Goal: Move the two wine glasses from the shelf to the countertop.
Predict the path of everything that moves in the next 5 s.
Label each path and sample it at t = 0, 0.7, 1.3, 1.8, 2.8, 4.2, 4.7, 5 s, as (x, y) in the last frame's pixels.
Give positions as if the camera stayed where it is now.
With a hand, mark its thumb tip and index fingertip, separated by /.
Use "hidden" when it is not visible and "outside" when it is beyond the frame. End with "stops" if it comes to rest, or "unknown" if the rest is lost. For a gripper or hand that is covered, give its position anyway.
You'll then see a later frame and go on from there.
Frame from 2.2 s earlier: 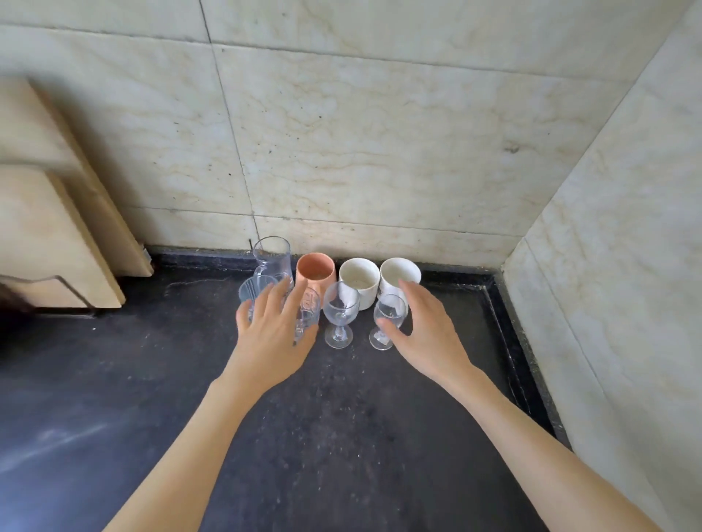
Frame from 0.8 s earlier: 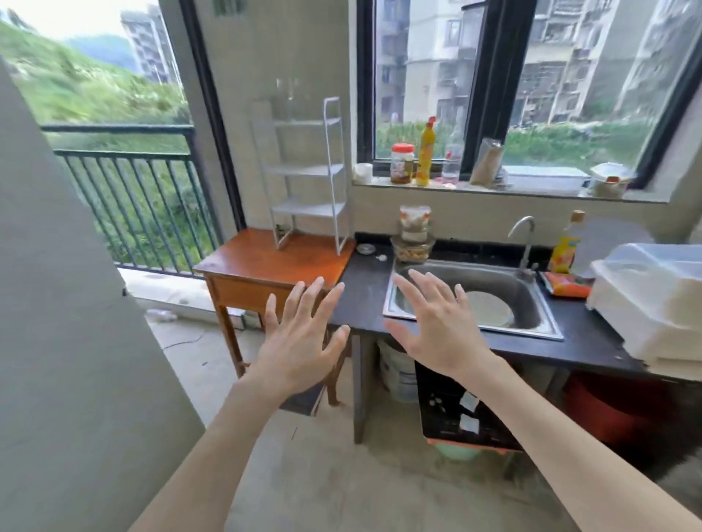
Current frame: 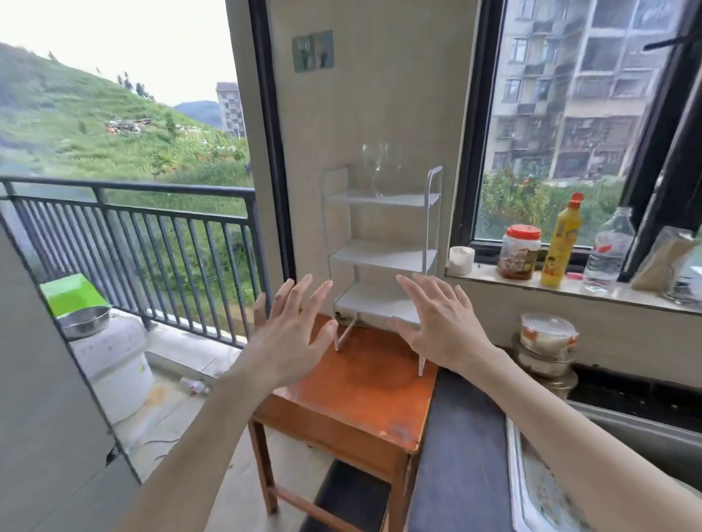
clear wine glass: (377, 169) (377, 169) (373, 168) (367, 164) (479, 245) hidden hidden hidden
clear wine glass: (398, 170) (398, 170) (399, 168) (399, 164) (608, 281) hidden hidden hidden
left hand: (330, 318)/(328, 277) (344, 186)/(341, 162) (380, 157)/(366, 147) (372, 151)/(360, 142) (497, 208)/(505, 192) unknown
right hand: (390, 314)/(398, 269) (378, 175)/(392, 155) (390, 155)/(409, 149) (385, 153)/(401, 144) (586, 240)/(663, 223) unknown

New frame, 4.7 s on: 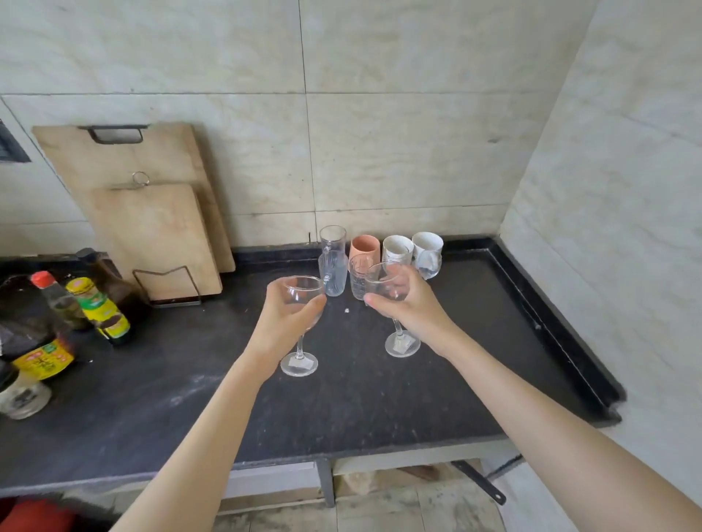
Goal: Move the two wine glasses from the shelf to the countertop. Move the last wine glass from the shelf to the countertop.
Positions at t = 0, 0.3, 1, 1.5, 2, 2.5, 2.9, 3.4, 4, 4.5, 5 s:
clear wine glass: (299, 318) (312, 307) (328, 296) stops
clear wine glass: (393, 305) (372, 296) (364, 298) stops
left hand: (326, 298)/(310, 297) (327, 299)/(306, 281) (337, 298)/(329, 279) (339, 293)/(319, 272) (310, 259)/(295, 228) (163, 442)/(109, 388) unknown
right hand: (363, 296)/(381, 272) (354, 297)/(368, 273) (351, 303)/(362, 284) (352, 303)/(369, 280) (347, 257)/(352, 223) (248, 375)/(229, 309) unknown

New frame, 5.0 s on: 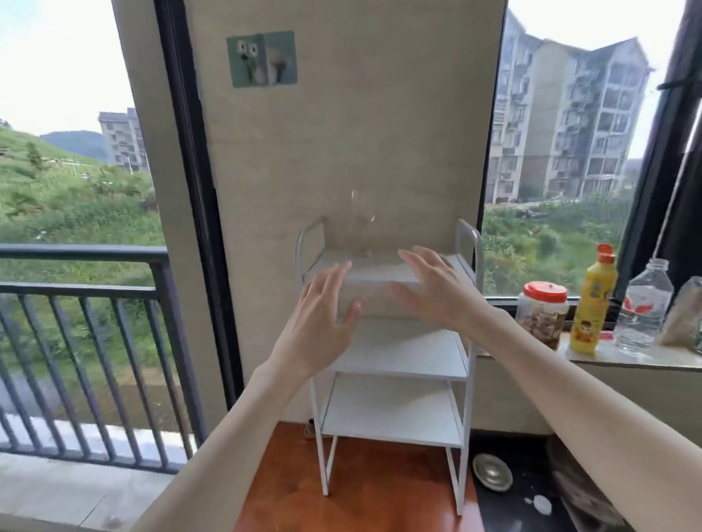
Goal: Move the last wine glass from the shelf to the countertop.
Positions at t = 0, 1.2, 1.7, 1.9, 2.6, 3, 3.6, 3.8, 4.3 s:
clear wine glass: (363, 222) (359, 224) (382, 260) (459, 337) hidden hidden hidden hidden hidden
left hand: (362, 293)/(351, 252) (374, 207)/(348, 205) (404, 243)/(386, 229) (494, 323)/(457, 284) unknown
right hand: (390, 281)/(400, 245) (391, 262)/(398, 261) (427, 278)/(445, 242) (522, 373)/(546, 320) unknown

